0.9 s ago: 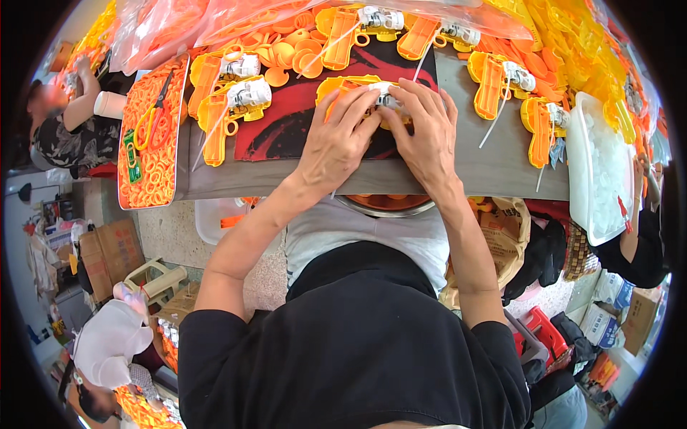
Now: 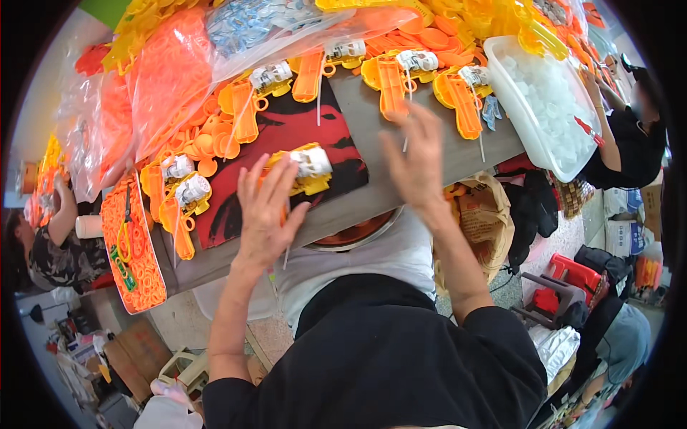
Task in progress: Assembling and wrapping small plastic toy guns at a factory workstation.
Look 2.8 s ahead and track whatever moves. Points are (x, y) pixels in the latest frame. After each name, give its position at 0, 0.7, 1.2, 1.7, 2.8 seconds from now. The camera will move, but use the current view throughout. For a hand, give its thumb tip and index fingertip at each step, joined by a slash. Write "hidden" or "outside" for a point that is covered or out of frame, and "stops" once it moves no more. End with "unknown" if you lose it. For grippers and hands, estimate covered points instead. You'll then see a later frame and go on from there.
orange and yellow toy gun with white mechanism: (292, 172) (347, 125) (357, 83) (353, 104) (353, 104)
orange and yellow toy gun with white mechanism: (395, 77) (406, 79) (411, 68) (409, 75) hidden
left hand: (302, 204)/(298, 164) (351, 154)/(349, 120) (353, 114)/(334, 80) (317, 137)/(301, 106) (236, 279)/(227, 276)
right hand: (381, 138)/(387, 113) (410, 118)/(407, 113) (404, 112)/(403, 93) outside (289, 112)/(291, 104)

